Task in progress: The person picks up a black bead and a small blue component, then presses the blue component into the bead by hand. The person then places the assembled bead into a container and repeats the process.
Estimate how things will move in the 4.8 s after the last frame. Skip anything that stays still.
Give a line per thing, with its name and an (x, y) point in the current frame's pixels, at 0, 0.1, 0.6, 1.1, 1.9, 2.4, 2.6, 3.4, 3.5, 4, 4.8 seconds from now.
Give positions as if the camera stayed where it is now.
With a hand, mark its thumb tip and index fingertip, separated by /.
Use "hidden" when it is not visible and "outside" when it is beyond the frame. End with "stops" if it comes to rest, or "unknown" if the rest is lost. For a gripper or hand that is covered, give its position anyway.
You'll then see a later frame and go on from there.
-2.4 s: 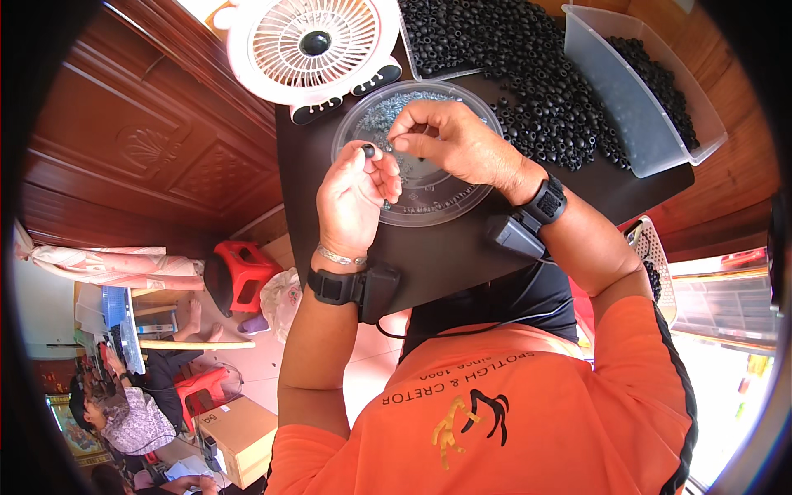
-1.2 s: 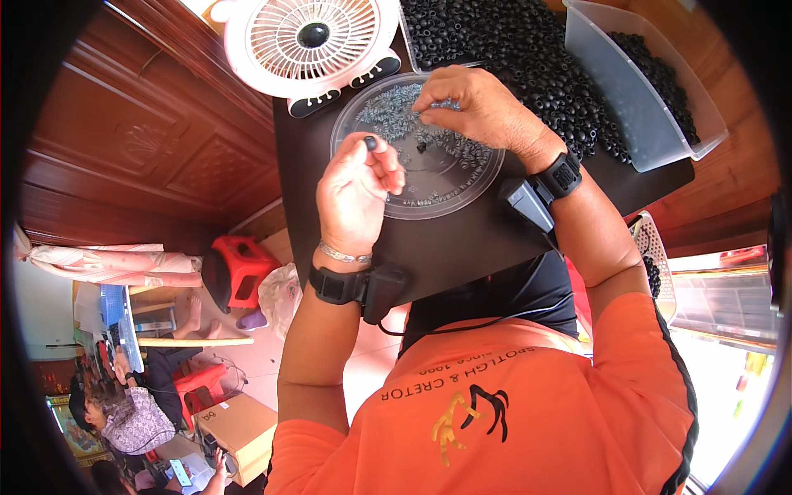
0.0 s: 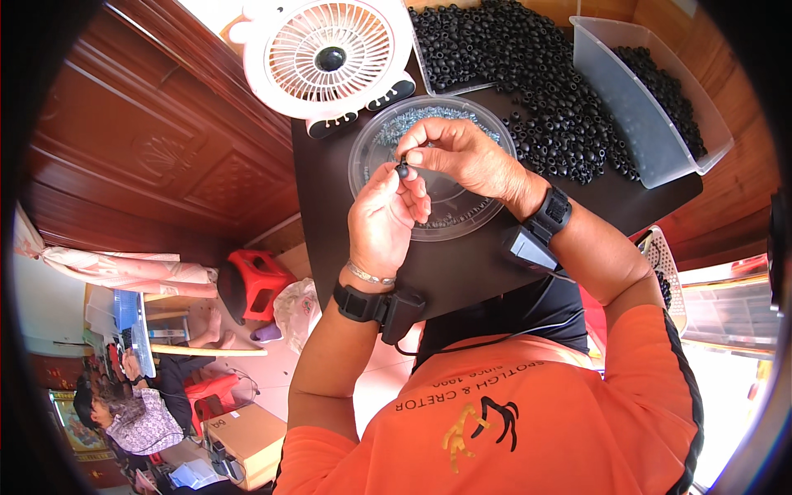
black bead: (402, 171) (401, 170) (395, 172) (404, 172) (402, 171) (405, 175) (407, 176) (405, 184) (405, 184) (623, 19) hidden
right hand: (409, 158)/(402, 158) (407, 158)/(401, 159) (405, 183)/(401, 160) (411, 172)/(405, 163) (414, 182)/(408, 158) (414, 188)/(408, 161) (417, 191)/(411, 163) (416, 192)/(416, 175) (414, 193)/(417, 177) (601, 13)/outside (497, 110)/(489, 97)

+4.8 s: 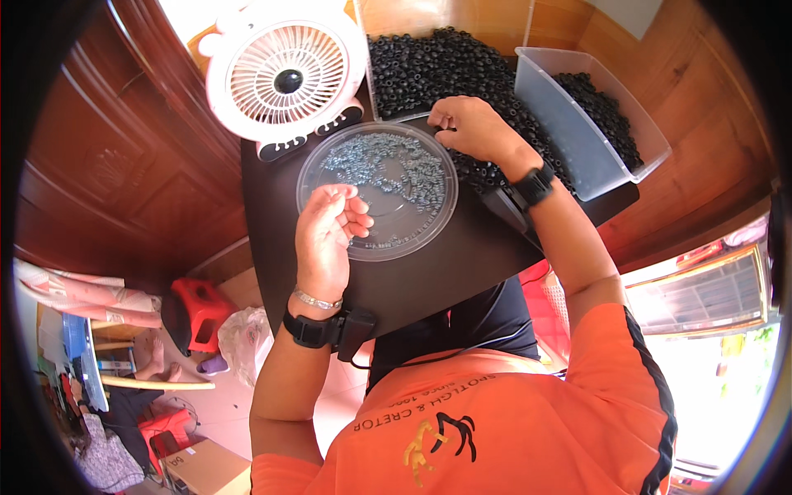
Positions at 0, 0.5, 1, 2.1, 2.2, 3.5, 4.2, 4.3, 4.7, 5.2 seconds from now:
black bead: hidden (361, 194) (357, 197) (320, 189) (321, 189) (339, 197) (345, 196) (344, 196) hidden hidden
left hand: (334, 197)/(352, 193) (356, 196)/(369, 187) (349, 198)/(365, 195) (312, 194)/(326, 193) (312, 194)/(327, 194) (329, 200)/(351, 197) (343, 196)/(360, 201) (343, 196)/(358, 201) (342, 198)/(363, 195) (344, 196)/(359, 202)
right hand: (443, 136)/(436, 123) (371, 204)/(358, 184) (370, 202)/(359, 186) (370, 205)/(366, 202) (369, 204)/(365, 201) (351, 197)/(349, 192) (352, 190)/(354, 190) stops

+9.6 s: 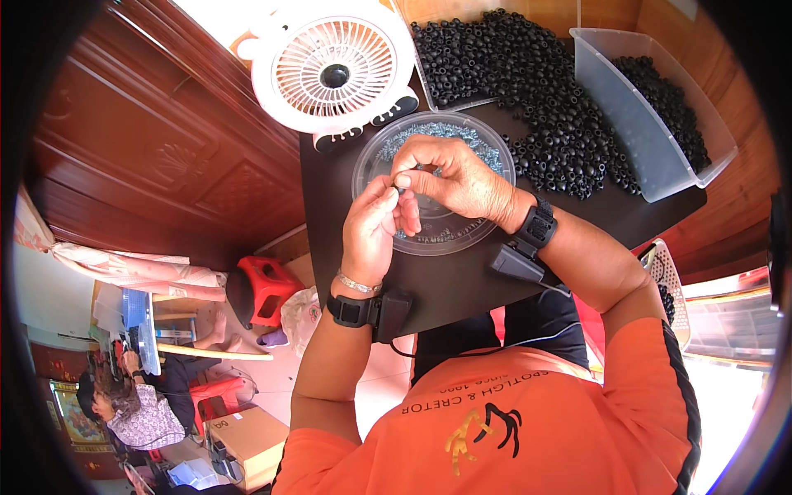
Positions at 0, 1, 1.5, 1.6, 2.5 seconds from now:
black bead: (396, 187) (386, 182) (390, 190) (393, 193) (368, 182)
left hand: (389, 189)/(407, 190) (375, 181)/(395, 182) (380, 189)/(397, 189) (380, 189)/(399, 194) (357, 185)/(376, 187)
right hand: (400, 181)/(403, 182) (402, 195)/(388, 177) (402, 201)/(395, 184) (410, 175)/(410, 160) (487, 130)/(485, 125)

